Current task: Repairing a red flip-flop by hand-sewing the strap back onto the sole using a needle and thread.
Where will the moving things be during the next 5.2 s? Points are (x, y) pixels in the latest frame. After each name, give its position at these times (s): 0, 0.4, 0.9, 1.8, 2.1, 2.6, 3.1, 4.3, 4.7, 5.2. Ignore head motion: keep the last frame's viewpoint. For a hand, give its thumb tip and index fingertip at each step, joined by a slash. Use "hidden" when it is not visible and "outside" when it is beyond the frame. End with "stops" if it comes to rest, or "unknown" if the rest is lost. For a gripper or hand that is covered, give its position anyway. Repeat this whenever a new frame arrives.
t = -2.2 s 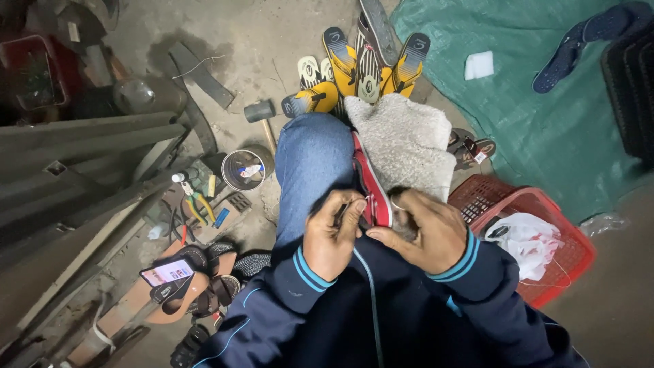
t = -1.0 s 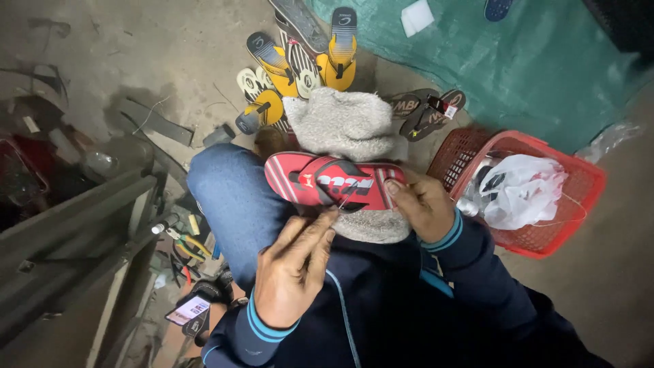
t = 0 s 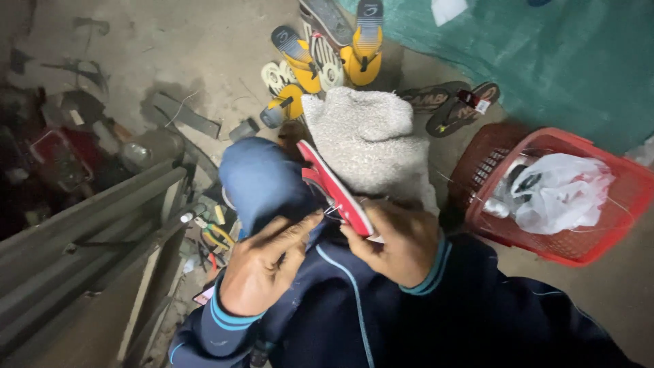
red flip-flop: (335, 190) (315, 195) (313, 200) (304, 204) (299, 202) (299, 207) (298, 211) (317, 201) (323, 197) (330, 201)
sewing awl needle: (325, 213) (307, 211) (298, 215) (282, 223) (280, 221) (271, 228) (239, 246) (293, 234) (312, 226) (309, 225)
white thread: (333, 210) hidden hidden (315, 225) (307, 208) (301, 212) (307, 217) (315, 217) (325, 214) (370, 195)
left hand: (299, 241)/(318, 215) (293, 229)/(308, 207) (296, 225)/(314, 210) (283, 224)/(292, 215) (285, 225)/(290, 213) (293, 233)/(262, 241) (254, 247)/(238, 264) (310, 221)/(314, 218) (320, 217)/(324, 219) (326, 212)/(328, 215)
right hand: (344, 227)/(359, 206) (314, 230)/(332, 215) (317, 233)/(329, 208) (332, 247)/(333, 248) (320, 206)/(309, 200) (312, 211)/(303, 185) (332, 218)/(318, 218) (345, 223)/(342, 190) (344, 220)/(342, 189) (390, 197)/(414, 203)

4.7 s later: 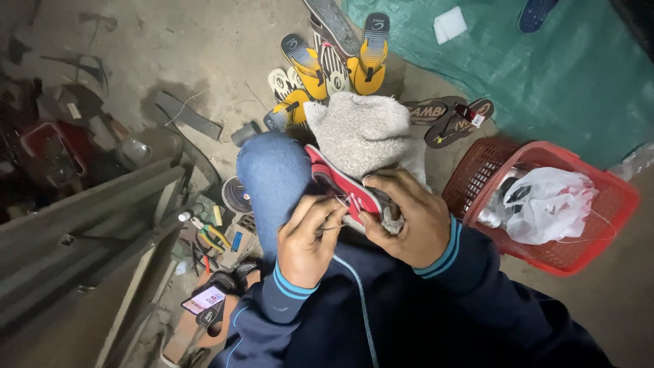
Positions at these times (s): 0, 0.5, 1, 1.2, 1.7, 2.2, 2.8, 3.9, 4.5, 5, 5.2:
red flip-flop: (344, 185) (348, 191) (346, 191) (345, 191) (345, 187) (297, 186) (343, 160) (358, 160) (374, 149) (393, 154) (422, 156)
sewing awl needle: (332, 213) (327, 214) (320, 224) (320, 220) (324, 213) (262, 272) hidden (257, 254) hidden hidden hidden
blue lighter: (236, 241) (236, 241) (236, 241) (236, 241) (236, 241) (236, 241) (236, 241) (236, 241) (253, 240) (236, 237) (225, 235)
white thread: (345, 201) (383, 189) (382, 210) (387, 199) (389, 216) (295, 217) (367, 171) (363, 189) (380, 147) (372, 175) (386, 174)
left hand: (340, 204)/(344, 207) (344, 202)/(345, 205) (351, 212)/(337, 200) (354, 212)/(332, 190) (356, 210)/(333, 187) (279, 249)/(268, 228) (302, 231)/(291, 205) (255, 248)/(254, 244) (260, 251)/(265, 255) (280, 248)/(281, 253) (232, 222)/(234, 220)
right hand: (363, 209)/(363, 177) (403, 192)/(425, 198) (462, 205)/(435, 205) (374, 226)/(376, 187) (369, 230)/(380, 220) (316, 246)/(305, 232) (414, 214)/(424, 169) (372, 159)/(379, 164) (387, 149)/(386, 159) (398, 160)/(394, 160) (409, 175)/(405, 169)

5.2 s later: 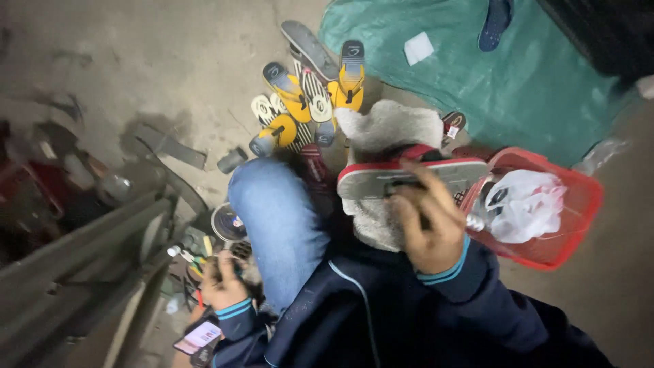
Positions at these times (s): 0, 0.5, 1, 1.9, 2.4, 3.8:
red flip-flop: (411, 178) (451, 181) (464, 183) (435, 191) (404, 196) (435, 180)
blue lighter: (218, 270) (384, 207) (383, 202) (373, 210) (311, 227) (207, 263)
white thread: (384, 197) (446, 190) (435, 196) (416, 205) (425, 223) hidden
left hand: (223, 256)/(225, 253) (376, 195)/(373, 229) (378, 189)/(374, 215) (364, 194)/(371, 228) (338, 218)/(330, 213) (218, 258)/(218, 260)
right hand: (401, 197)/(396, 191) (430, 211)/(415, 204) (431, 209)/(430, 204) (417, 222)/(408, 220) (427, 232)/(413, 230) (483, 179)/(449, 164)

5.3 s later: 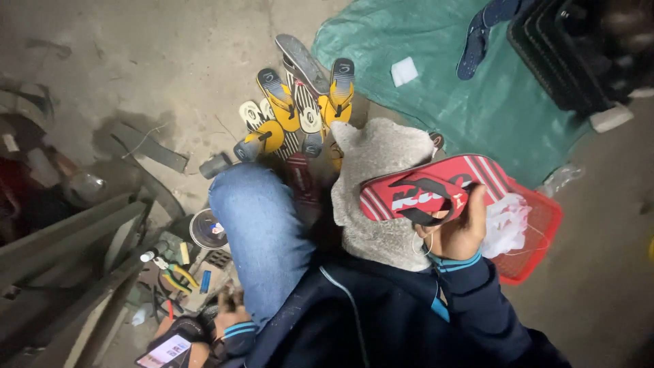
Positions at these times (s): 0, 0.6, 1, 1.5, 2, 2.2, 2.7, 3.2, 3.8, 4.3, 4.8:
red flip-flop: (437, 190) (442, 206) (438, 208) (427, 214) (396, 268) (422, 259) (425, 250) (407, 262) (342, 267) (351, 272) (357, 266)
sewing awl needle: hidden (390, 221) (402, 218) (398, 217) (381, 221) (382, 219) (384, 216) (363, 216) (315, 239) (338, 240) (343, 235)
white thread: (429, 243) (428, 250) (428, 248) (434, 229) (442, 207) (442, 207) (442, 207) (442, 207) hidden hidden (350, 246)
left hand: (231, 293)/(235, 293) (375, 247)/(378, 225) (395, 239)/(398, 217) (388, 239)/(396, 219) (357, 244)/(378, 220) (360, 237)/(369, 217) (369, 225)/(379, 210) (347, 230)/(353, 215) (303, 250)/(304, 233) (338, 249)/(344, 235) (351, 261)/(352, 253)
right hand: (485, 189)/(434, 205) (467, 212)/(476, 195) (463, 211)/(460, 195) (440, 219)/(449, 218) (398, 296)/(410, 237) (447, 266)/(420, 240) (445, 255)/(427, 235) (422, 264)/(405, 242) (388, 256)/(369, 238) (395, 261)/(388, 248) (394, 243)/(385, 237)

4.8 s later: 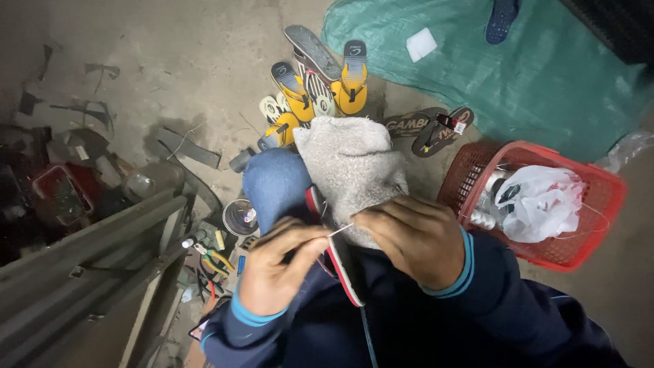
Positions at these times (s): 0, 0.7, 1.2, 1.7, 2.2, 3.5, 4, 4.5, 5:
red flip-flop: (335, 247) (329, 244) (329, 245) (334, 247) (334, 244) (331, 242) (325, 216) (341, 216) (332, 223)
sewing awl needle: (319, 218) (305, 216) (321, 208) (278, 235) (240, 258) (272, 223) (272, 211) (265, 238) (299, 228)
white thread: (341, 229) (340, 214) (339, 206) (316, 218) (295, 230) (307, 216) (300, 203) (301, 212) (365, 213)
left hand: (326, 242)/(329, 234) (300, 221)/(299, 215) (303, 218)/(309, 212) (310, 225)/(311, 216) (271, 245)/(240, 261) (276, 223)/(283, 213) (281, 213)/(284, 207) (274, 239)/(268, 253) (302, 225)/(306, 219)
right hand: (367, 223)/(359, 218) (351, 207)/(340, 198) (338, 214)/(327, 193) (357, 206)/(309, 199) (346, 224)/(317, 201) (363, 304)/(366, 256) (329, 241)/(342, 220) (357, 266)/(385, 226) (462, 310)/(466, 291)

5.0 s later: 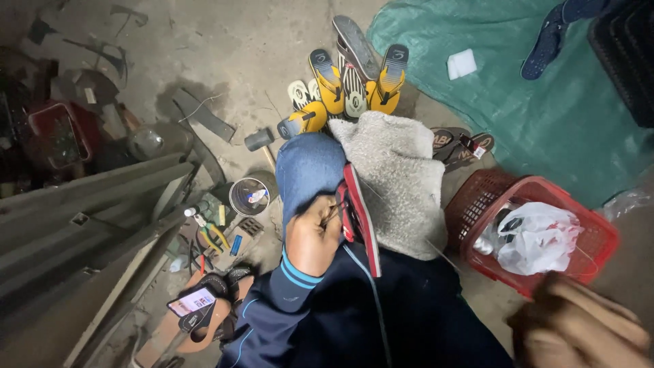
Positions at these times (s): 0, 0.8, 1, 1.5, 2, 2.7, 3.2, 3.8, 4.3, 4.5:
red flip-flop: (359, 219) (389, 210) (428, 206) (433, 204) (432, 207) (397, 230) (405, 225) (388, 225) (324, 241) (335, 240)
sewing awl needle: (329, 217) (319, 228) (324, 200) (395, 207) (410, 193) hidden hidden hidden (337, 194) (346, 192)
white thread: (393, 215) (346, 199) (351, 184) (406, 198) (417, 193) (432, 200) (447, 213) (423, 195) (390, 176) (384, 181)
left hand: (333, 214)/(338, 210) (335, 214)/(333, 222) (329, 220)/(326, 202) (382, 230)/(393, 209) (395, 214)/(408, 193) (342, 217)/(354, 200) (360, 204)/(375, 189) (341, 200)/(349, 192) (317, 203)/(327, 199) (323, 209)/(331, 202)
right hand: (512, 324)/(506, 307) (391, 222)/(396, 194) (441, 224)/(429, 230) (459, 217)/(470, 208) (452, 218)/(461, 220) (406, 232)/(410, 203) (423, 226)/(412, 199) (402, 232)/(389, 198) (498, 172)/(522, 171) (397, 181)/(396, 173)

